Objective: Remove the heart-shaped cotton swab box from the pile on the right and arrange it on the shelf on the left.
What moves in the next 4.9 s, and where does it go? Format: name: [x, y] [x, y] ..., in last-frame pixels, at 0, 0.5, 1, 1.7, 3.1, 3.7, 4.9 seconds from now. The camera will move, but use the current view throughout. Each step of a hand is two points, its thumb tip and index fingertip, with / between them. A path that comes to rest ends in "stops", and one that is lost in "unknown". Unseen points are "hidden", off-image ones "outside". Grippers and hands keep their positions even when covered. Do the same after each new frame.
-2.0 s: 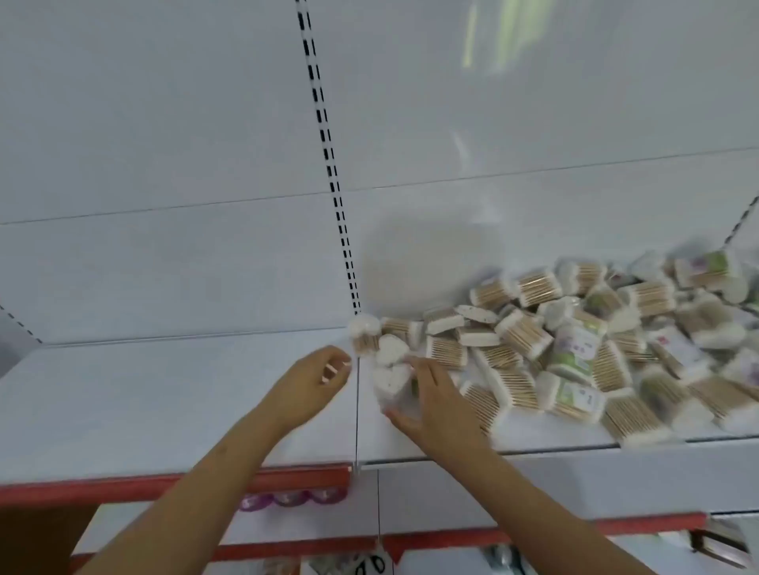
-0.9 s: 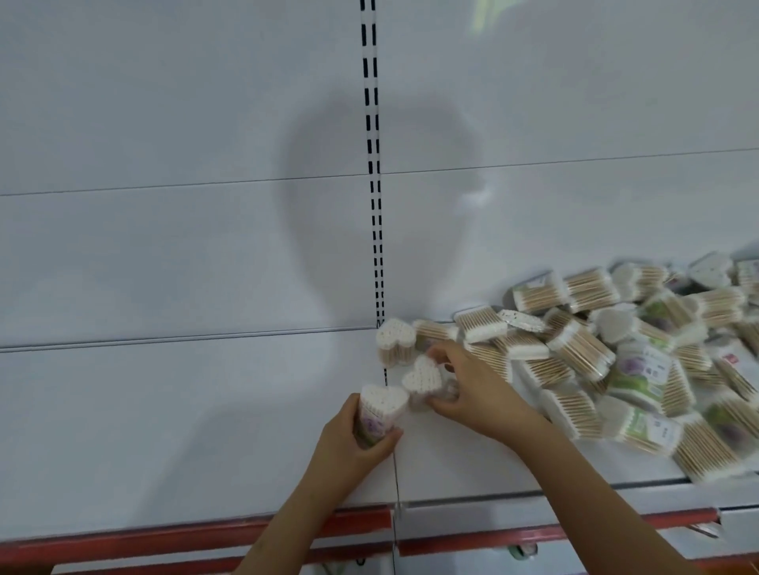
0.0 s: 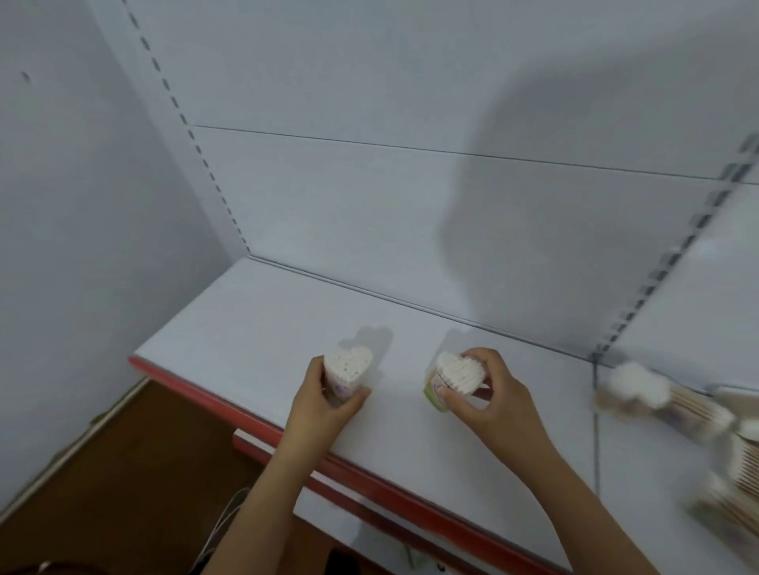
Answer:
heart-shaped cotton swab box: [346, 370] [221, 313] [227, 293] [242, 250] [236, 246] stops
heart-shaped cotton swab box: [454, 378] [292, 321] [281, 332] [281, 332] [282, 307] [264, 259] [272, 254]
left hand: [368, 388]/[347, 360] [238, 327]/[219, 302] [243, 310]/[227, 280] [238, 299]/[218, 274] [276, 351]/[285, 302] [238, 275]/[215, 248] [241, 275]/[241, 267]
right hand: [439, 392]/[458, 362] [277, 333]/[296, 301] [221, 305]/[232, 280] [257, 253]/[254, 242] [259, 315]/[286, 292] [246, 270]/[271, 251] [322, 265]/[337, 253]

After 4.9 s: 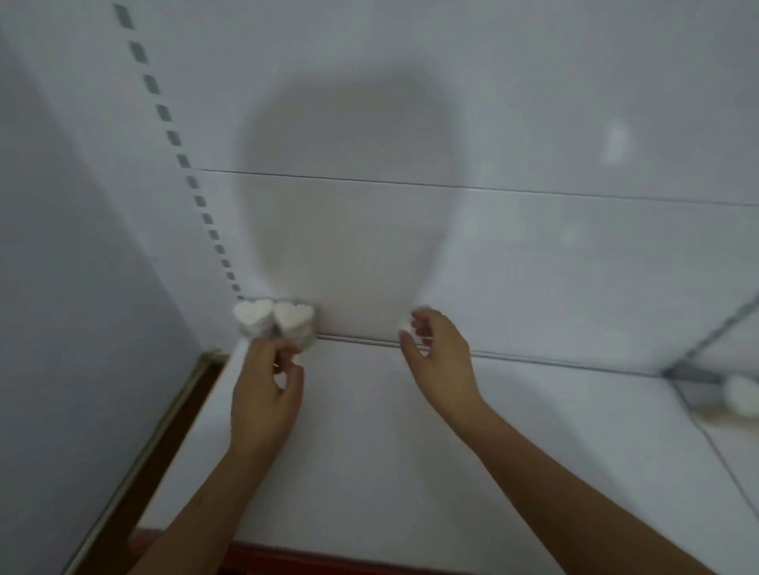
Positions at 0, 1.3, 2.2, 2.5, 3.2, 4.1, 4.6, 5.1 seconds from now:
heart-shaped cotton swab box: [738, 400] outside outside outside [333, 404] [301, 389] [302, 390] [368, 370]
heart-shaped cotton swab box: hidden hidden outside outside [412, 363] [347, 327] [336, 326] [335, 326]
left hand: [292, 364]/[294, 354] outside outside [743, 467]/[698, 419] [347, 421]/[320, 386] [319, 410]/[296, 374] [318, 410]/[295, 375] [362, 411]/[336, 363]
right hand: [402, 333]/[412, 314] outside outside outside [396, 375]/[411, 340] [334, 341]/[362, 310] [342, 333]/[360, 312] [356, 379]/[384, 343]

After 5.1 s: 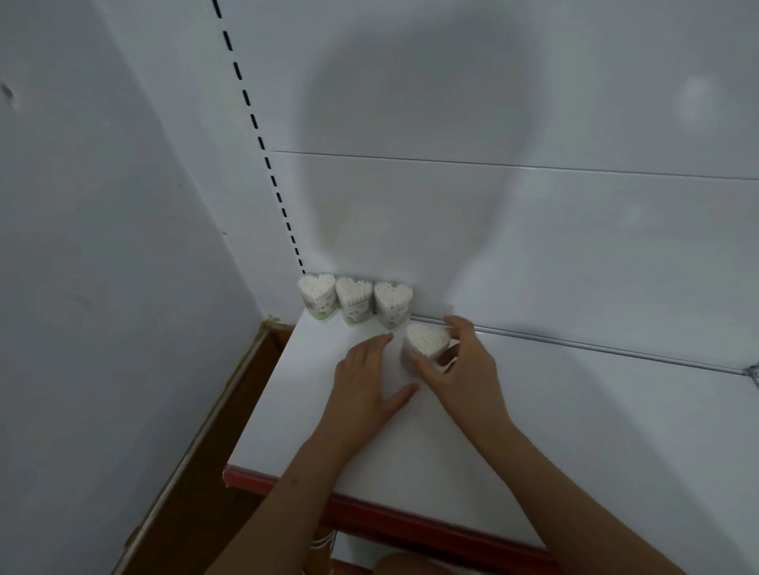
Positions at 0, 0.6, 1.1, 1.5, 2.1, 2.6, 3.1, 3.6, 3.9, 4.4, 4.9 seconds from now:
heart-shaped cotton swab box: [425, 345] [434, 308] stops
heart-shaped cotton swab box: outside outside outside outside outside outside outside outside outside outside [488, 426]
heart-shaped cotton swab box: outside outside outside outside outside outside outside outside outside outside [553, 393]
left hand: [416, 383]/[390, 337] [406, 389]/[389, 350] [539, 405]/[531, 365] outside outside outside outside outside outside outside [507, 449]/[492, 407]
right hand: [411, 353]/[439, 321] [421, 317]/[452, 296] [575, 311]/[610, 290] outside outside outside outside outside outside outside [563, 425]/[581, 367]

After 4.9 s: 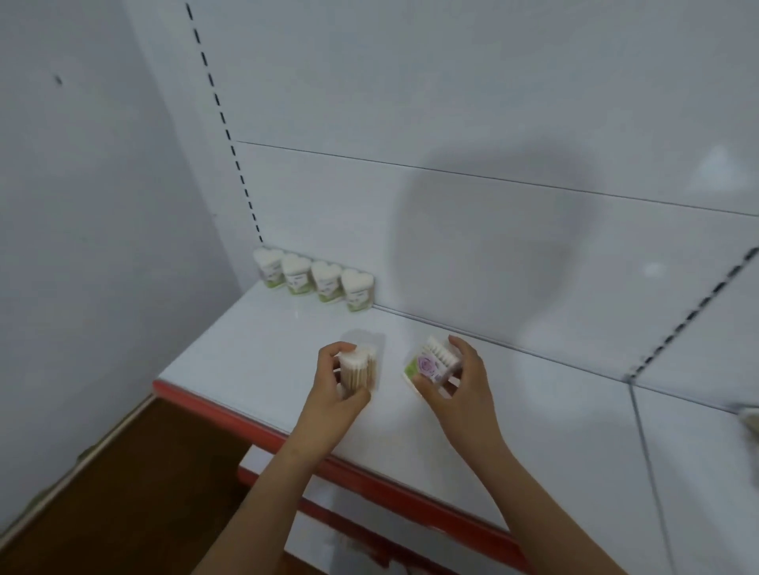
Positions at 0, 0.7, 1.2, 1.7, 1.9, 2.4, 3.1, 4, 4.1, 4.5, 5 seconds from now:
heart-shaped cotton swab box: [356, 370] [357, 323] [392, 296] [383, 298] stops
heart-shaped cotton swab box: [432, 364] [409, 366] [395, 368] [395, 368] [395, 368] [424, 314] [417, 310] stops
left hand: [365, 389]/[355, 350] [373, 350]/[346, 307] [353, 355]/[340, 334] [353, 359]/[342, 336] [352, 357]/[341, 334] [352, 359]/[341, 336] [368, 359]/[360, 338] outside outside outside outside
right hand: [415, 376]/[446, 337] [324, 322]/[355, 294] [384, 307]/[399, 286] [380, 302]/[394, 280] [378, 301]/[396, 283] [405, 321]/[425, 295] [434, 302]/[462, 280] outside outside outside outside

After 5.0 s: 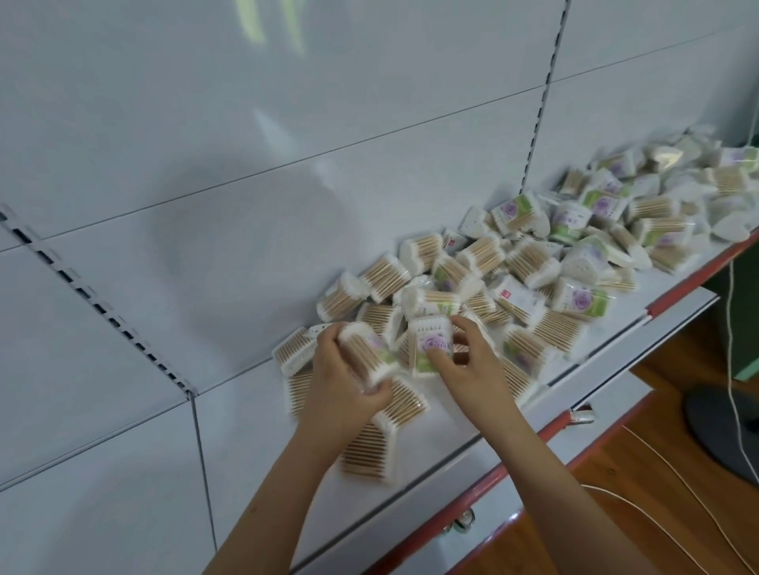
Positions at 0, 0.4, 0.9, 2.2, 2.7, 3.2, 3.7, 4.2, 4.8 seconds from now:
heart-shaped cotton swab box: [431, 344] [260, 399] outside outside stops
heart-shaped cotton swab box: [366, 352] [194, 467] outside outside outside outside stops
heart-shaped cotton swab box: [427, 301] [427, 301] [427, 301] [427, 301] [427, 301] [427, 301] [427, 301] [427, 301] [364, 332]
left hand: [395, 383]/[356, 327] [234, 486]/[183, 444] outside outside outside outside outside/[70, 564] [299, 447]/[301, 398] [378, 393]/[336, 331]
right hand: [426, 346]/[439, 318] [256, 400]/[272, 366] outside outside outside outside/[14, 449] [51, 467]/[110, 404] [386, 342]/[419, 314] [371, 334]/[382, 324]

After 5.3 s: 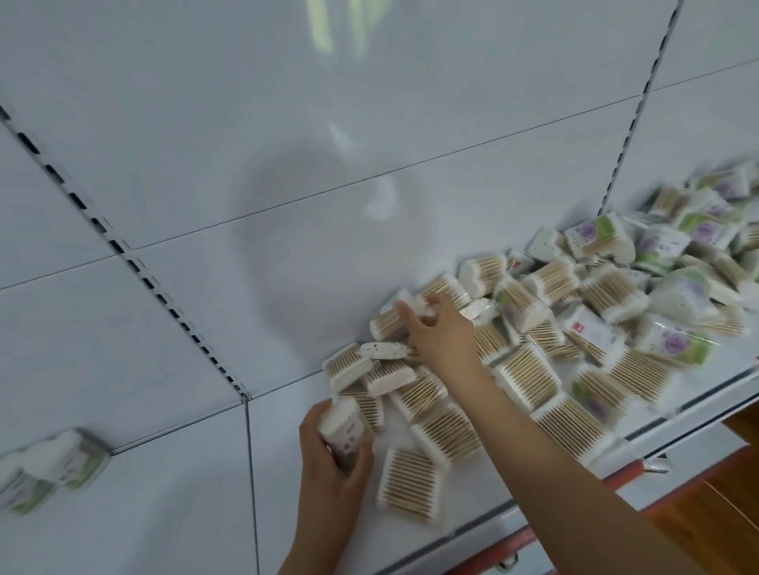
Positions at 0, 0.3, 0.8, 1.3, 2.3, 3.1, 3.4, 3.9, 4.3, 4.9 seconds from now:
heart-shaped cotton swab box: [344, 428] [359, 433] [264, 460] [16, 557] [13, 549] [116, 429] [125, 430] [117, 436] hidden hidden
heart-shaped cotton swab box: [397, 317] [388, 314] [320, 401] [132, 457] [107, 440] [85, 448] [85, 448] [85, 448] hidden hidden
heart-shaped cotton swab box: [602, 394] [602, 394] [602, 394] hidden hidden hidden hidden hidden [596, 402] [574, 357]
left hand: [370, 440]/[339, 401] [384, 445]/[356, 405] [286, 471]/[253, 434] [50, 568]/outside [39, 562]/[29, 508] [125, 541]/[137, 506] [119, 543]/[135, 507] [264, 512]/[280, 486] [452, 484]/[470, 440] [463, 443]/[473, 401]
right hand: [399, 303]/[423, 299] [377, 316]/[400, 285] [315, 387]/[309, 375] [104, 489]/[121, 436] [101, 464]/[129, 415] [129, 435]/[161, 396] [130, 437]/[171, 395] [285, 398]/[326, 365] [577, 415]/[615, 391] [575, 371]/[596, 345]

